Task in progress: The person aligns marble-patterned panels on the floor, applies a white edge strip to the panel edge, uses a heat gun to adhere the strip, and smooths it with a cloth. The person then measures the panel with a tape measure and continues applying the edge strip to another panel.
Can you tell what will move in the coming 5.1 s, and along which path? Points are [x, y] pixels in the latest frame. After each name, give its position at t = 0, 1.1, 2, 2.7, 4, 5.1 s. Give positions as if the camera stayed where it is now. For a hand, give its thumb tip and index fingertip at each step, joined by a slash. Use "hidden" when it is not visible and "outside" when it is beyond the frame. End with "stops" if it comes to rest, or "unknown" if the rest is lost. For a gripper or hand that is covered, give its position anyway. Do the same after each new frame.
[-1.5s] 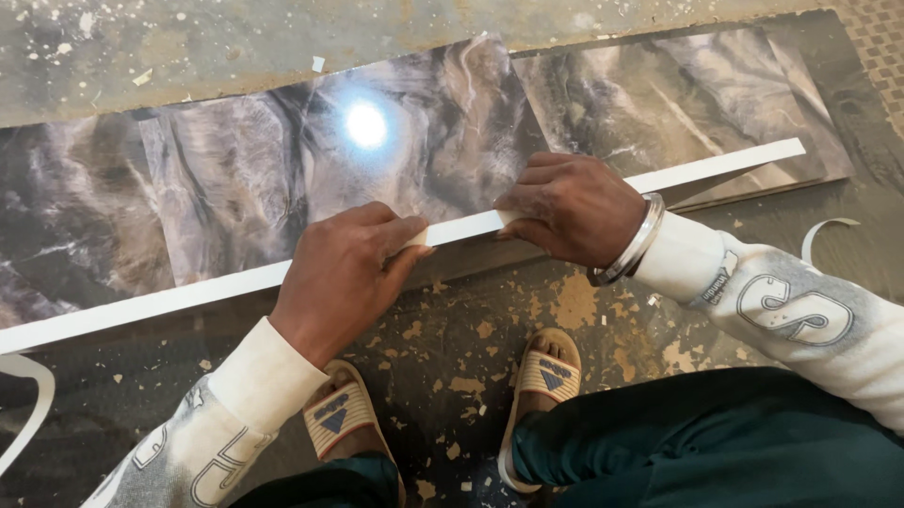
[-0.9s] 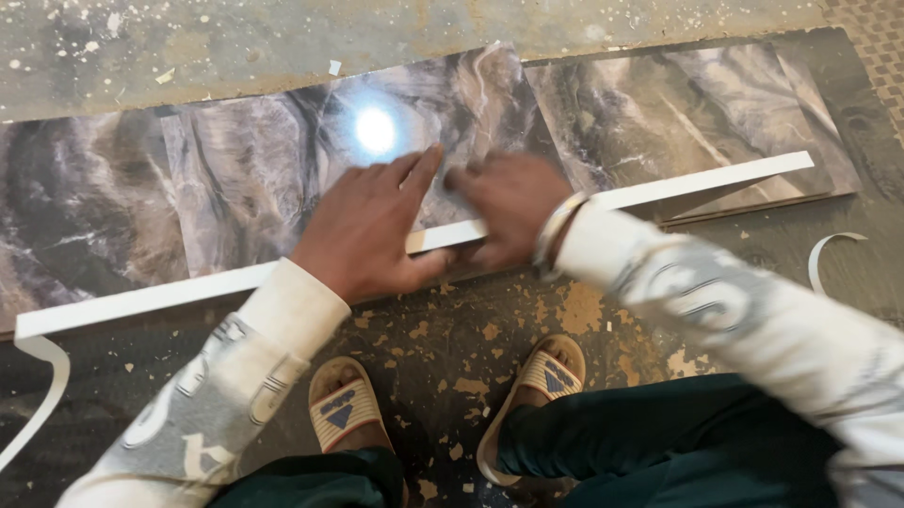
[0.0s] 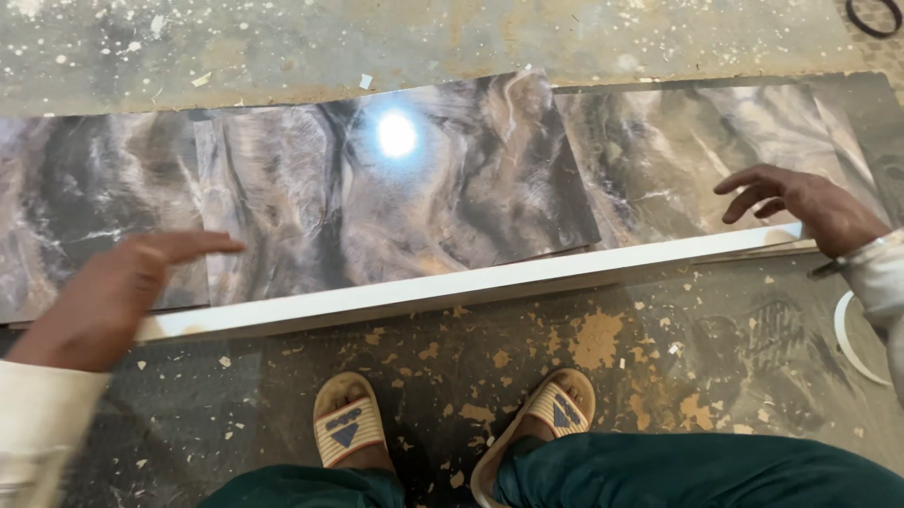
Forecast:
marble-patterned panel with white edge: [459, 294] [453, 288] [447, 346] [470, 318] [474, 309] [496, 318]
left hand: [170, 253]/[228, 252] [328, 243]/[286, 229] [187, 293]/[206, 292] [332, 339]/[300, 273] [466, 331]/[455, 317] [333, 391]/[302, 290]
right hand: [755, 193]/[724, 187] [549, 218]/[578, 213] [803, 238]/[789, 198] [559, 336]/[559, 278] [504, 325]/[499, 296] [753, 290]/[747, 260]

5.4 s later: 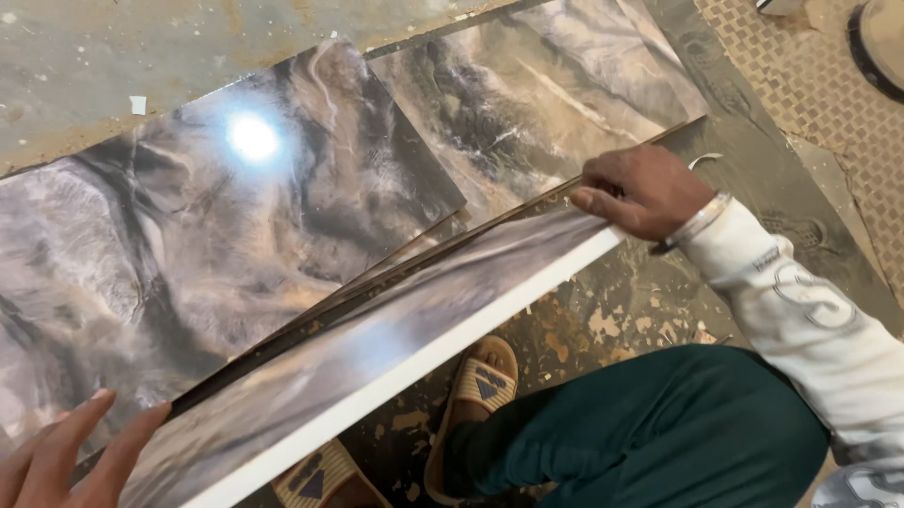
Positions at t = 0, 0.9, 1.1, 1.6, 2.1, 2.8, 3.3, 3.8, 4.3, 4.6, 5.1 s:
marble-patterned panel with white edge: [374, 341] [380, 351] [381, 352] [383, 352] [349, 326] [347, 291] [334, 309] [316, 303] [309, 297] [293, 311] [307, 307]
left hand: [181, 487]/[150, 416] [190, 492]/[167, 416] [186, 491]/[167, 415] [178, 492]/[166, 419] [205, 412]/[151, 320] [114, 380]/[57, 324] outside [63, 339]/[19, 289] [217, 270]/[180, 249] outside outside
right hand: [583, 192]/[594, 196] [541, 321]/[528, 282] [541, 317]/[531, 282] [539, 313]/[531, 281] [400, 261]/[463, 264] [407, 191]/[474, 190] [557, 113]/[553, 120] [469, 137]/[491, 115] [266, 245]/[304, 219] [384, 198]/[407, 159] [510, 111]/[506, 89]

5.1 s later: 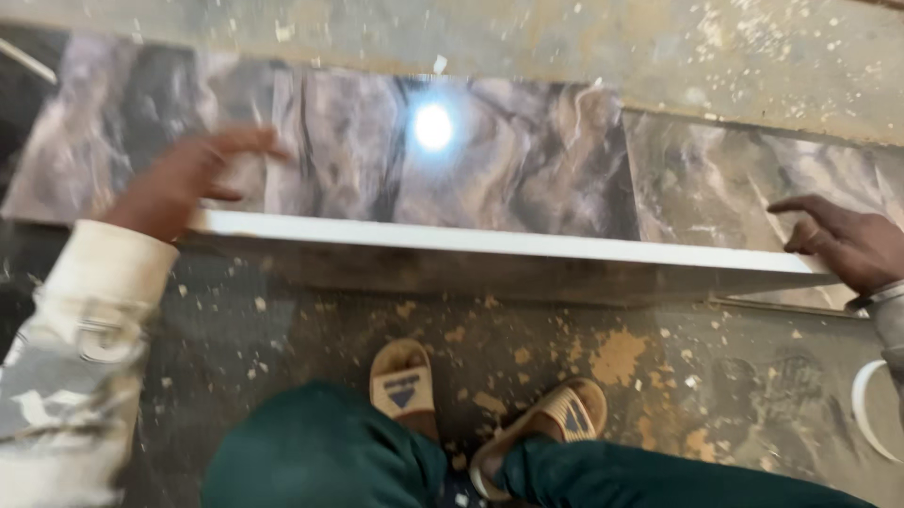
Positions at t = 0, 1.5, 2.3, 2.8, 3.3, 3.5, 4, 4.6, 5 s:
marble-patterned panel with white edge: [501, 268] [515, 277] [475, 269] [484, 270] [506, 261] [499, 256] [496, 257] [502, 256] [516, 265]
long white edge banding strip: [112, 310] [112, 310] [112, 310] [22, 349] outside outside [45, 308] outside outside
left hand: [232, 185]/[287, 153] [258, 135]/[245, 161] [154, 122]/[173, 157] [159, 225]/[212, 219] [169, 211]/[172, 196] [202, 215]/[170, 203] [182, 215]/[198, 219] [95, 239]/[43, 223] [508, 237]/[475, 156]
right hand: [773, 212]/[766, 194] [884, 263]/[902, 296] [791, 220]/[792, 227] [757, 215]/[745, 243] [766, 221]/[755, 247] [768, 221]/[758, 248] [764, 226]/[768, 256] [752, 213]/[744, 235] [589, 206]/[613, 151]

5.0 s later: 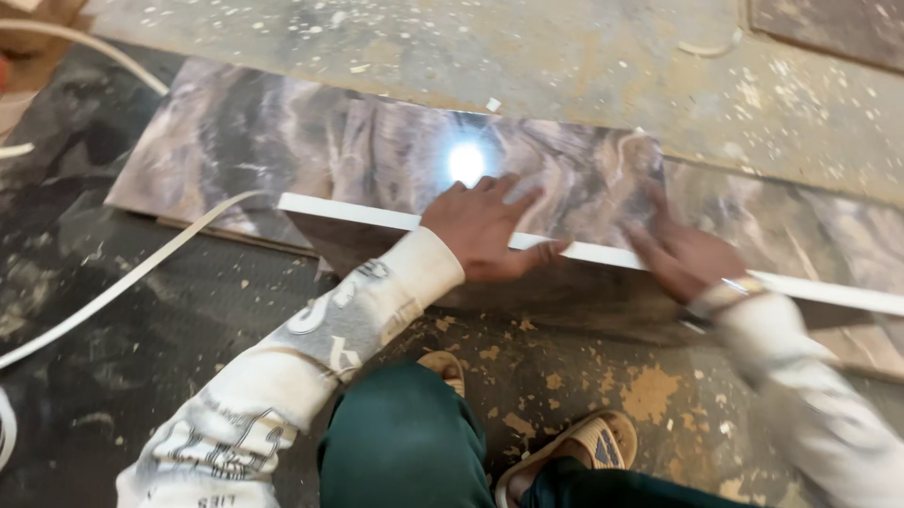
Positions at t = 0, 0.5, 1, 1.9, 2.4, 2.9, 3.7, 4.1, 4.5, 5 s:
marble-patterned panel with white edge: [565, 285] [558, 294] [554, 297] [559, 301] [541, 308] [575, 303] [560, 309] [560, 310] [569, 308] [556, 313]
left hand: [568, 252]/[537, 181] [565, 237]/[527, 187] [391, 192]/[376, 164] [435, 211]/[403, 225] [364, 212]/[337, 199] [646, 315]/[655, 193] [361, 291]/[335, 211] [358, 287]/[337, 208] [336, 275]/[311, 158] [312, 267]/[293, 243]
right hand: [637, 236]/[660, 190] [588, 247]/[612, 225] [775, 258]/[777, 251] [713, 259]/[740, 269] [802, 285]/[804, 280] [578, 255]/[587, 243] [837, 305]/[833, 306] [844, 298]/[842, 302] [779, 345]/[815, 288] [711, 347]/[751, 328]

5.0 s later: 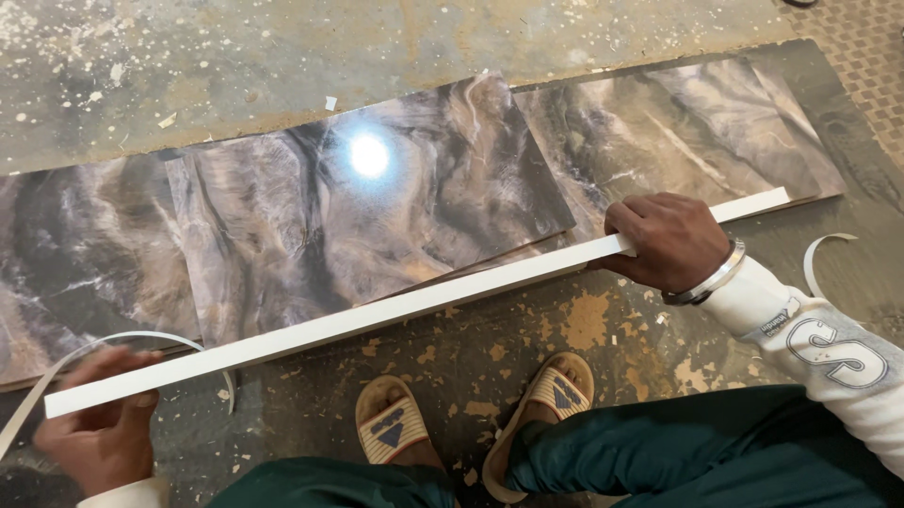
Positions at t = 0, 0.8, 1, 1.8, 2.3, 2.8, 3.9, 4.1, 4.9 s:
marble-patterned panel with white edge: [445, 296] [406, 232] [411, 224] [417, 273] [429, 262] [293, 300] stops
left hand: [150, 375]/[118, 358] [149, 242]/[149, 253] [175, 196]/[170, 218] [238, 211]/[193, 233] [277, 318]/[237, 308] [181, 94]/[160, 54] unknown
right hand: [595, 264]/[620, 232] [549, 160]/[561, 111] [512, 135]/[523, 92] [473, 163]/[477, 133] [467, 205]/[456, 157] [226, 142]/[210, 96] unknown

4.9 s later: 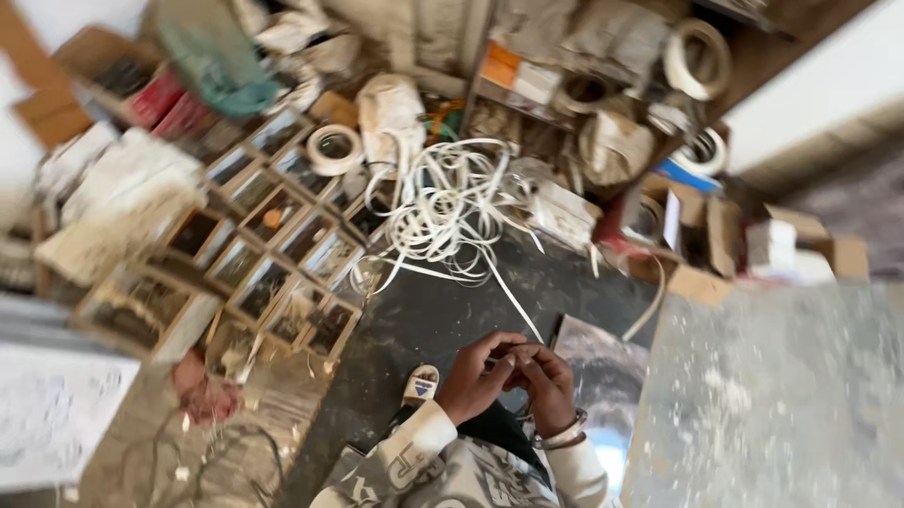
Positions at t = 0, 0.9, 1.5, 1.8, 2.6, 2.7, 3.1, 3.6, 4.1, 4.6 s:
flat metal scraper blade: hidden [301, 327] [301, 327] [304, 329] [383, 372] [387, 369] [433, 312] [469, 322] [538, 348] [595, 321]
left hand: [512, 356]/[519, 341] [365, 360]/[363, 347] [278, 363]/[281, 359] [285, 360]/[293, 354] [371, 373]/[374, 371] [365, 362]/[370, 363] [411, 287]/[419, 291] [462, 315]/[465, 315] [521, 337]/[523, 333] [569, 298]/[574, 298]
right hand: [525, 355]/[510, 353] [386, 309]/[386, 316] [302, 334]/[310, 336] [294, 337]/[303, 332] [386, 365]/[392, 359] [381, 354]/[389, 346] [428, 293]/[428, 292] [486, 350]/[486, 327] [560, 363]/[563, 357] [604, 340]/[603, 335]

